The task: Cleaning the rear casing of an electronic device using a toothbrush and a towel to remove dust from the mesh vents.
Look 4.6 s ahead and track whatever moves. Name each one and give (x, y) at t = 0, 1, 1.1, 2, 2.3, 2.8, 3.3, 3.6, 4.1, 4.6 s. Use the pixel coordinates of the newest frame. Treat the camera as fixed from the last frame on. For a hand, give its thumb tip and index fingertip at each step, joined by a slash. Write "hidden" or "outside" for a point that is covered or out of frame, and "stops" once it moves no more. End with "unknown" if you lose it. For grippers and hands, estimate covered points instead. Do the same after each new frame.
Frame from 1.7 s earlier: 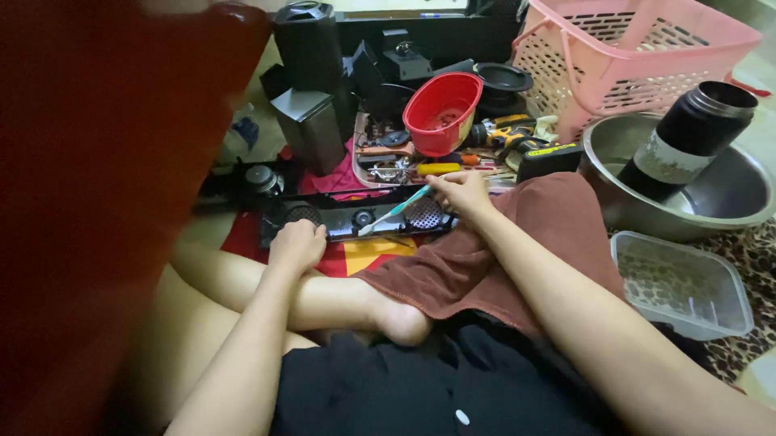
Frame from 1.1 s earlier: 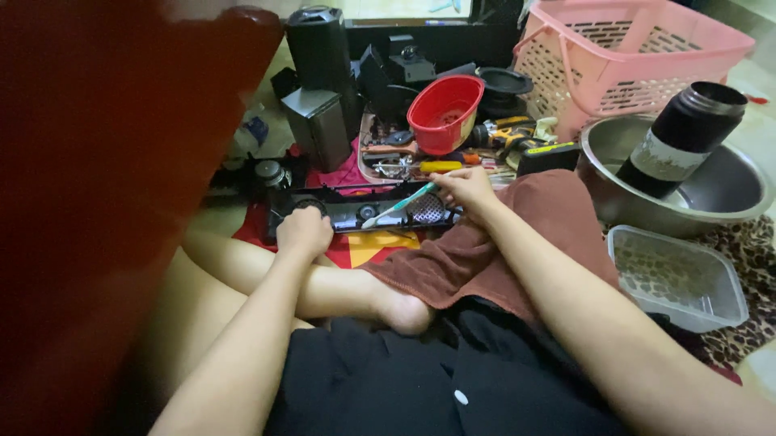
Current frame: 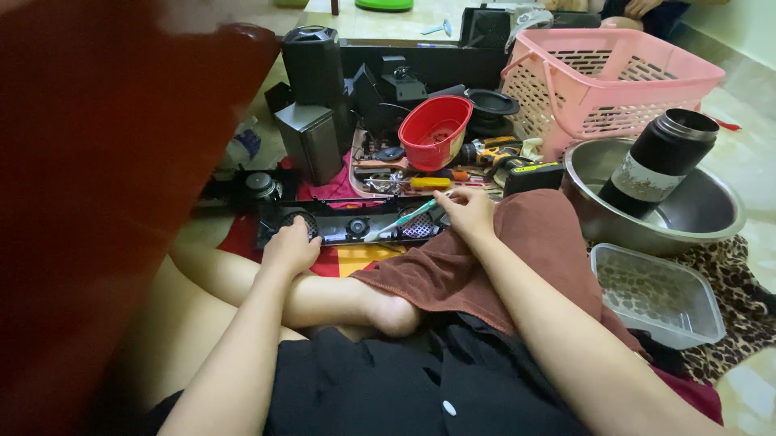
teal and white toothbrush: (412, 214) (413, 205) (412, 209) (405, 212) (411, 213) (435, 208) (461, 190) stops
brown towel: (497, 269) (497, 269) (497, 269) (497, 269) (497, 269) (497, 269) (479, 258) (487, 257) stops
black rear casing with mesh vents: (354, 224) (349, 226) (349, 226) (348, 226) (349, 226) (355, 229) (328, 226) stops
left hand: (317, 239)/(305, 234) (318, 240)/(314, 232) (319, 240)/(314, 231) (318, 241)/(313, 231) (319, 242)/(314, 232) (320, 242)/(305, 225) (375, 227)/(366, 232) (414, 198)/(405, 205) (414, 205)/(405, 210) (411, 210)/(404, 214)
right hand: (433, 195)/(444, 198) (448, 184)/(450, 188) (446, 185)/(448, 190) (431, 193)/(441, 195) (437, 190)/(445, 193) (467, 181)/(475, 186) (489, 167)/(494, 177) (494, 164)/(496, 175) (498, 163)/(498, 175) (501, 163)/(499, 176)

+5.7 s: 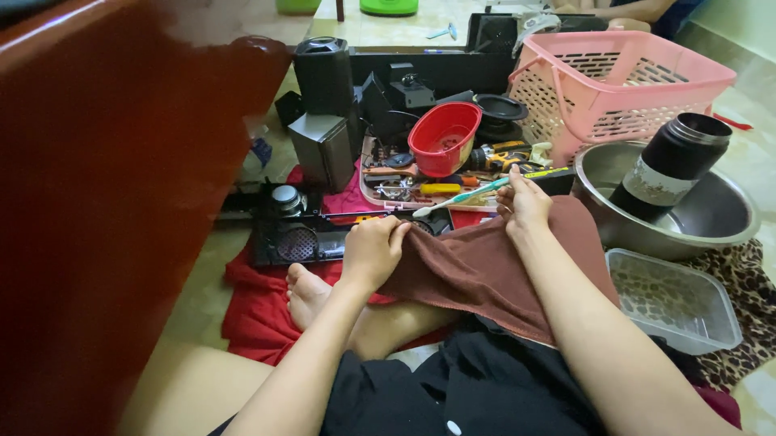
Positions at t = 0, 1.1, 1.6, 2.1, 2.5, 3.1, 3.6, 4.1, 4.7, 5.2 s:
teal and white toothbrush: (464, 196) (430, 161) (417, 156) (407, 190) (403, 203) (407, 210) (408, 215) (409, 211) (405, 210) (401, 214)
brown towel: (497, 266) (474, 222) (454, 212) (441, 217) stops
black rear casing with mesh vents: (333, 237) (333, 237) (333, 237) (333, 237) (333, 237) (361, 190) stops
left hand: (406, 226)/(401, 232) (403, 217)/(375, 218) (386, 205)/(373, 219) (371, 235)/(353, 251) (371, 199)/(358, 179) (380, 247)/(350, 201) stops
right hand: (515, 165)/(510, 175) (478, 133)/(476, 142) (466, 131)/(463, 141) (429, 173)/(438, 176) (413, 196)/(416, 192) (407, 205)/(407, 207) (410, 209)/(411, 211) (410, 206)/(410, 207) (405, 208)/(406, 207) (403, 211)/(402, 211)

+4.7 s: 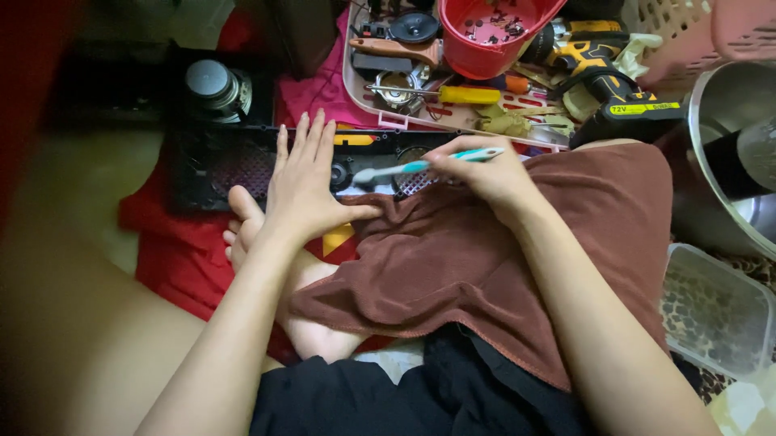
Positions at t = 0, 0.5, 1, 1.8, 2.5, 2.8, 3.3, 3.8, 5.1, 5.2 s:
teal and white toothbrush: (424, 165) (415, 171) (419, 167) (470, 147) (474, 148) (476, 147) (465, 155) (478, 143) (459, 145) (464, 139)
right hand: (425, 161)/(426, 158) (420, 167)/(419, 163) (423, 160)/(424, 159) (487, 111)/(490, 134) (489, 101)/(486, 138) (490, 100)/(489, 139) (472, 107)/(473, 144) (505, 94)/(496, 136) (451, 122)/(450, 145) (469, 121)/(459, 142)

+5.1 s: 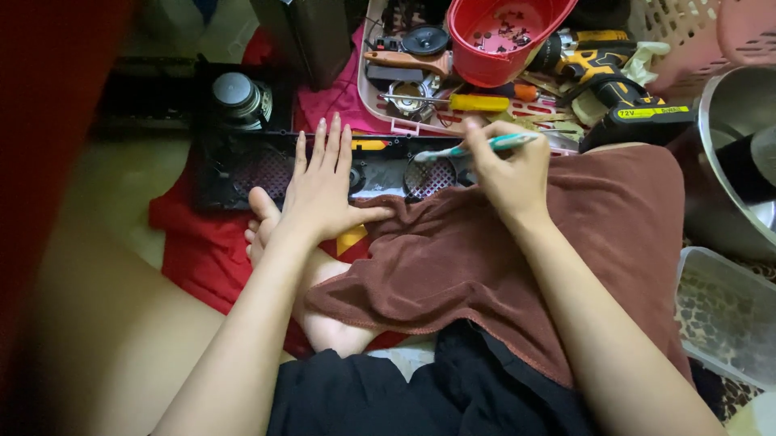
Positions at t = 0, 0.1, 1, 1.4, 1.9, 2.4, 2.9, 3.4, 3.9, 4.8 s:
teal and white toothbrush: (469, 149) (474, 143) (457, 179) (423, 185) (411, 187) (443, 165) (440, 166) (450, 160) stops
right hand: (462, 127)/(461, 148) (479, 126)/(469, 146) (426, 150)/(449, 187) (403, 180)/(415, 182) (410, 192)/(423, 198) (425, 155)/(433, 160) (417, 155)/(422, 163) (428, 145)/(434, 161) (427, 151)/(434, 162) (426, 150)/(429, 168)

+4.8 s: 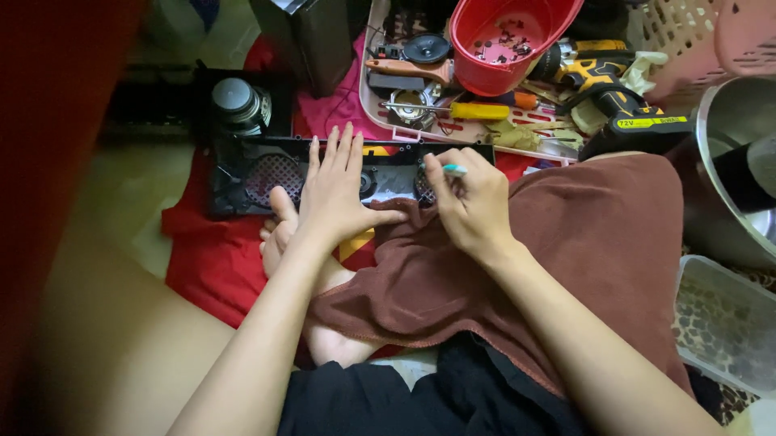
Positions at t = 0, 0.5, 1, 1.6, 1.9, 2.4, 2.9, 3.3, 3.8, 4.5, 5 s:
teal and white toothbrush: (451, 170) (448, 166) (449, 168) (455, 176) (447, 180) (444, 186) (428, 191) (429, 193) (432, 191) (424, 194) (418, 190)
right hand: (428, 156)/(431, 175) (425, 156)/(427, 173) (427, 158)/(430, 172) (432, 162)/(432, 187) (421, 173)/(426, 187) (416, 180)/(422, 190) (407, 185)/(413, 190) (407, 185)/(413, 191) (416, 177)/(425, 185) (410, 196)/(399, 188) (391, 204)/(407, 193)

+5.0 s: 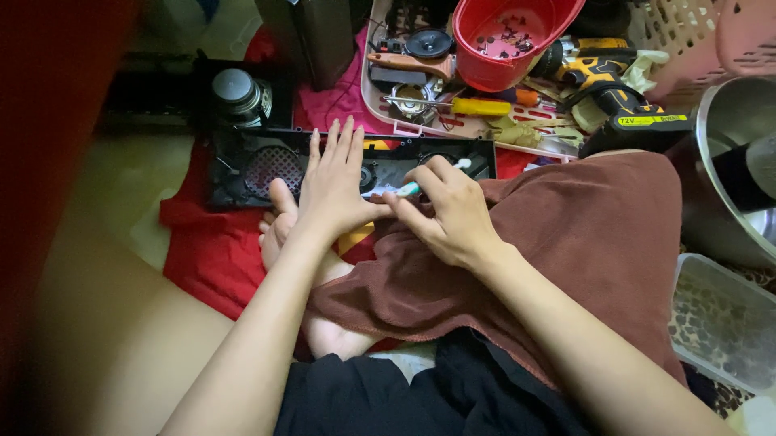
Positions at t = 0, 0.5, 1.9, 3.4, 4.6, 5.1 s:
teal and white toothbrush: (420, 184) (427, 183) (430, 181) hidden (450, 159) (459, 157)
black rear casing with mesh vents: (363, 172) (363, 170) (356, 171) (345, 163) stops
left hand: (391, 206)/(362, 130) (392, 207)/(362, 129) (386, 212)/(354, 128) (386, 205)/(343, 121) stops
right hand: (392, 198)/(408, 187) (392, 198)/(411, 197) (389, 199)/(405, 198) (417, 181)/(408, 198) (508, 108)/(505, 119) (502, 115)/(501, 121)

